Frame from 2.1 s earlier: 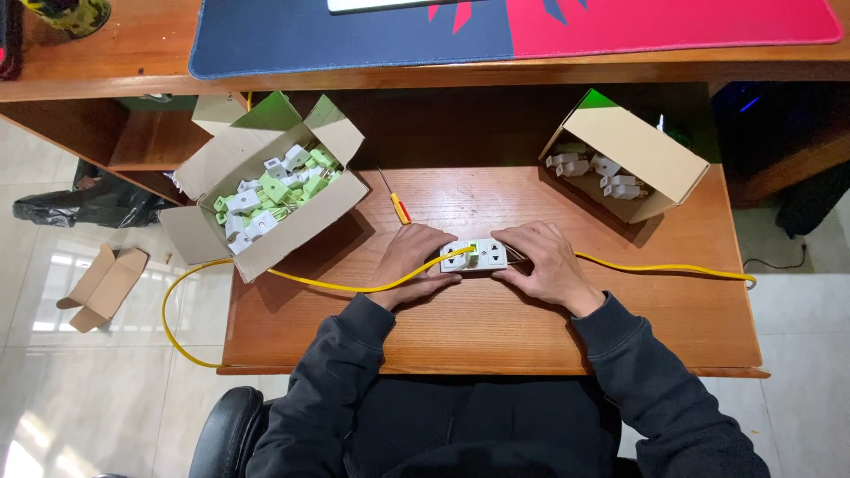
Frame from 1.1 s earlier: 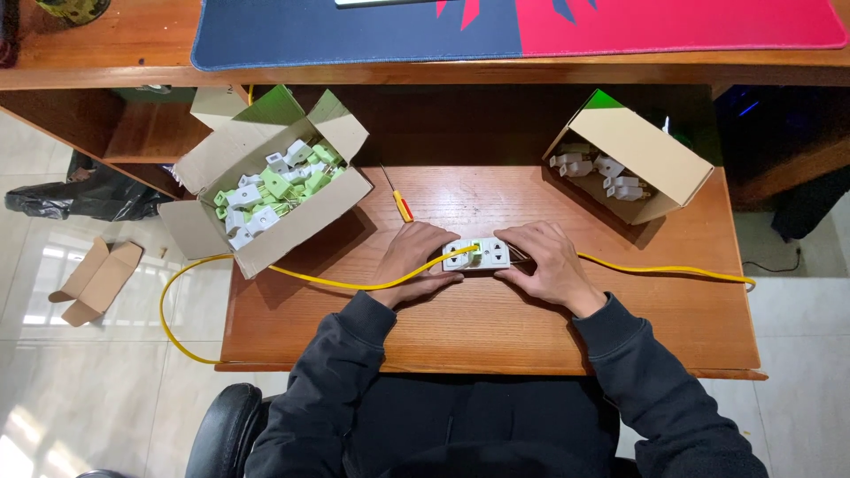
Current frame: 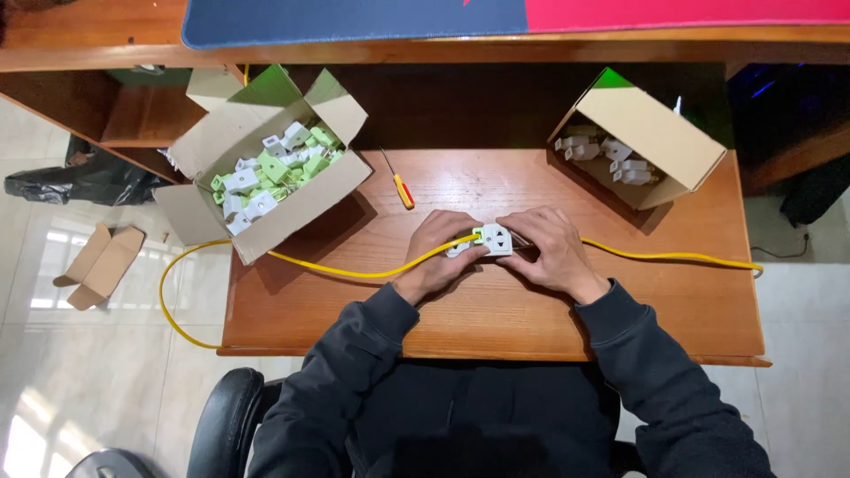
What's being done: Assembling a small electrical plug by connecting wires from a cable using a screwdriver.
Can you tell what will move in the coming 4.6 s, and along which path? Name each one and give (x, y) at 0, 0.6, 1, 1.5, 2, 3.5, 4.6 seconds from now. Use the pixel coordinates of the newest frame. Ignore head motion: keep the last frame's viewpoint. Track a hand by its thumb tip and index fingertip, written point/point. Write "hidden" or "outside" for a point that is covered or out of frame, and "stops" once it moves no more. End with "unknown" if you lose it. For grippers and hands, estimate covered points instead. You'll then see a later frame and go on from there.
white power strip: (482, 242) (483, 246) (485, 246) (488, 246) (488, 247) (555, 228) (555, 228)
green plug body: (477, 238) (478, 242) (481, 241) (483, 242) (481, 234) (467, 249) (414, 228)
yellow cable: (361, 275) (366, 279) (370, 284) (371, 294) (367, 296) (356, 261) (341, 264)
left hand: (489, 253)/(482, 226) (488, 249)/(482, 234) (490, 250)/(485, 234) (492, 250)/(485, 233) (482, 243)/(479, 222) (471, 313)/(468, 287) (408, 236)/(421, 246)
right hand: (497, 260)/(498, 223) (492, 264)/(494, 228) (493, 264)/(494, 228) (493, 264)/(495, 228) (492, 263)/(496, 228) (464, 249)/(464, 239) (426, 218)/(409, 198)

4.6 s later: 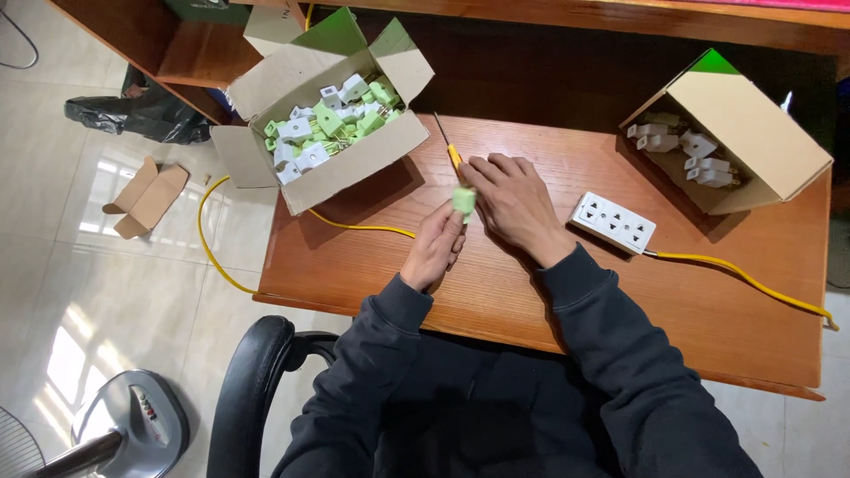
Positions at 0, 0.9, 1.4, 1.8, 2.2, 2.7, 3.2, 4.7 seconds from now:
green plug body: (464, 202) (460, 201) (459, 203) (475, 205) (473, 196) (476, 199) (482, 208) (483, 208)
yellow and red screwdriver: (453, 154) (493, 178) (548, 223) (545, 233) (535, 230) (531, 232) (542, 227) (544, 221)
left hand: (458, 209)/(469, 222) (469, 216)/(463, 203) (470, 211)/(470, 182) (473, 216)/(483, 206) (474, 207)/(470, 200) (481, 211)/(472, 201) (483, 221)/(477, 215) (484, 223)/(478, 216)
right hand: (477, 194)/(463, 170) (483, 221)/(479, 202) (540, 227)/(549, 218) (542, 234)/(537, 227) (533, 235)/(525, 229) (529, 238)/(525, 233) (538, 226)/(537, 215) (552, 224)/(547, 194)

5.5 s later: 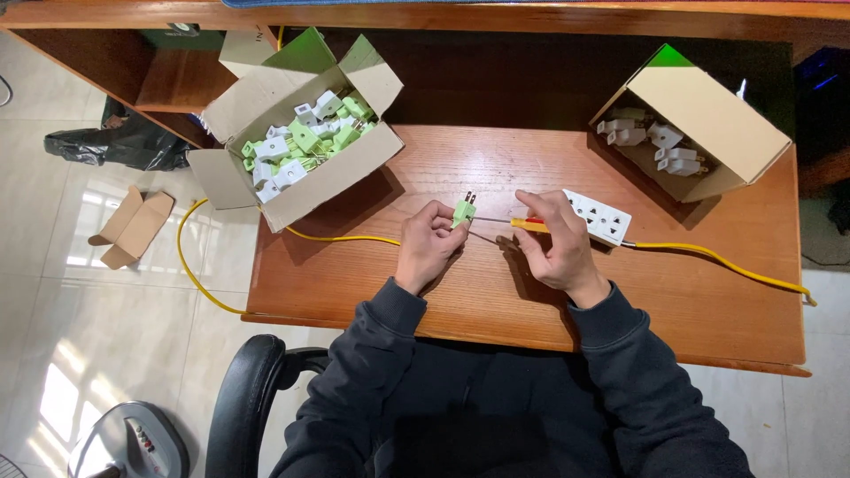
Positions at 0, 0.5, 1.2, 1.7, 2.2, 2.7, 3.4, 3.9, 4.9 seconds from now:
yellow and red screwdriver: (518, 223) (516, 224) (516, 223) (528, 213) (512, 222) (498, 232) stops
left hand: (466, 225)/(459, 219) (466, 224)/(459, 218) (465, 225)/(458, 217) (461, 217)/(455, 210) (467, 227)/(462, 213) (472, 218)/(472, 213) (471, 216)/(478, 202) (462, 212)/(472, 200) (462, 210)/(465, 201)
right hand: (514, 228)/(518, 192) (526, 218)/(528, 190) (523, 219)/(520, 195) (530, 218)/(527, 201) (485, 245)/(486, 235) (468, 232)/(476, 200) (470, 236)/(476, 199) (480, 229)/(490, 200) (478, 207)/(475, 210)

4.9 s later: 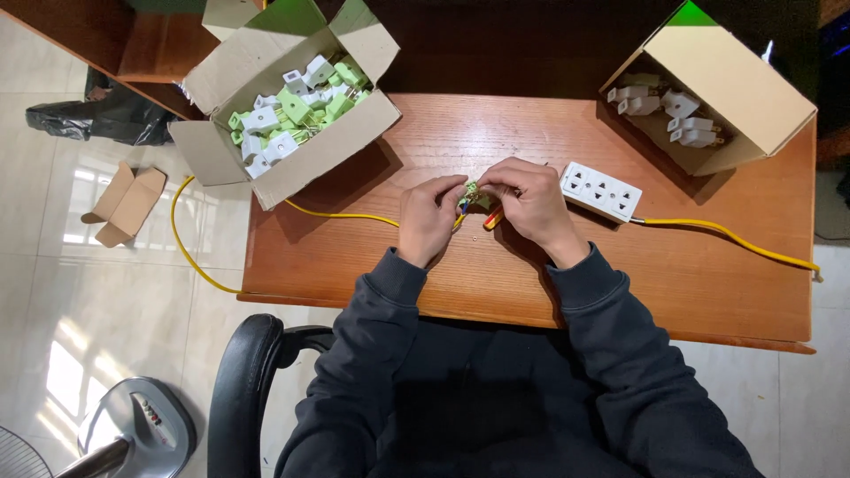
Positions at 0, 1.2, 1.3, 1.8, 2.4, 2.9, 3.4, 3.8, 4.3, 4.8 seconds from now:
yellow and red screwdriver: (497, 216) (507, 203) (512, 199) (513, 195) (516, 193) (521, 189) (540, 179) (532, 197) (521, 200) (521, 196)
brass plug pin: hidden (477, 179) (480, 179) (475, 179) (477, 179) (474, 180) (471, 180) (469, 181) (464, 187) (462, 188)
brass plug pin: hidden (461, 175) (458, 174) (458, 176) (458, 176) (497, 223) (494, 209) (487, 205) (477, 200) (477, 200)
left hand: (463, 187)/(466, 177) (462, 189)/(459, 175) (462, 187)/(456, 172) (460, 191)/(457, 173) (457, 188)/(458, 176) (478, 214)/(460, 166) (487, 216)/(487, 205) (474, 201)/(471, 187) (476, 201)/(469, 185) (469, 197)/(465, 185)
right hand: (480, 183)/(477, 187) (501, 230)/(493, 217) (510, 219)/(496, 209) (527, 196)/(517, 194) (533, 190)/(519, 190) (540, 190)/(526, 188) (563, 180)/(547, 182) (555, 193)/(538, 196) (545, 197)/(527, 198) (546, 191)/(529, 193)

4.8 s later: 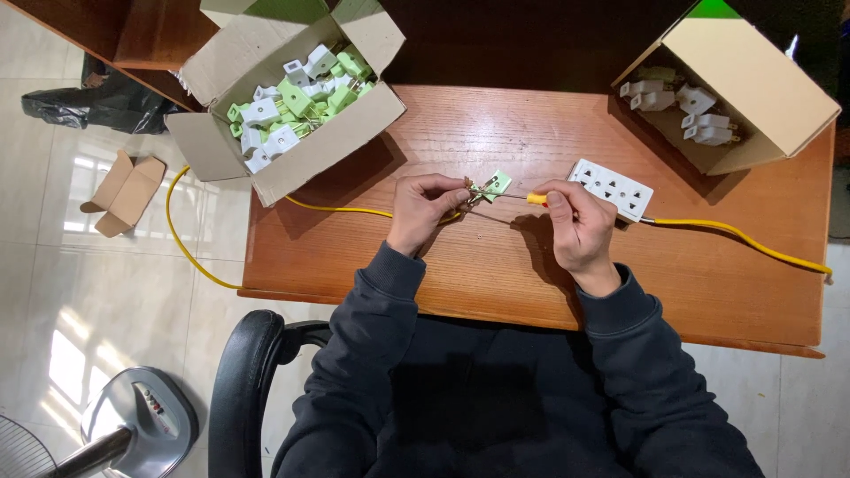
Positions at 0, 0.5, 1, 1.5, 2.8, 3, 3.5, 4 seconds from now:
yellow and red screwdriver: (533, 198) (528, 200) (529, 198) (529, 197) (506, 192) (517, 179) (492, 169) (551, 195)
brass plug pin: (467, 183) (464, 182) (464, 182) (464, 182) (478, 191) (479, 187) (481, 178) (483, 170)
brass plug pin: (483, 197) (483, 195) (484, 195) (484, 195) hidden hidden hidden (467, 171)
right hand: (556, 189)/(538, 191) (540, 200)/(528, 184) (525, 205)/(527, 177) (531, 204)/(529, 175) (493, 178)/(476, 184) (496, 169)/(486, 173) (508, 168)/(488, 171) (535, 218)/(528, 194)

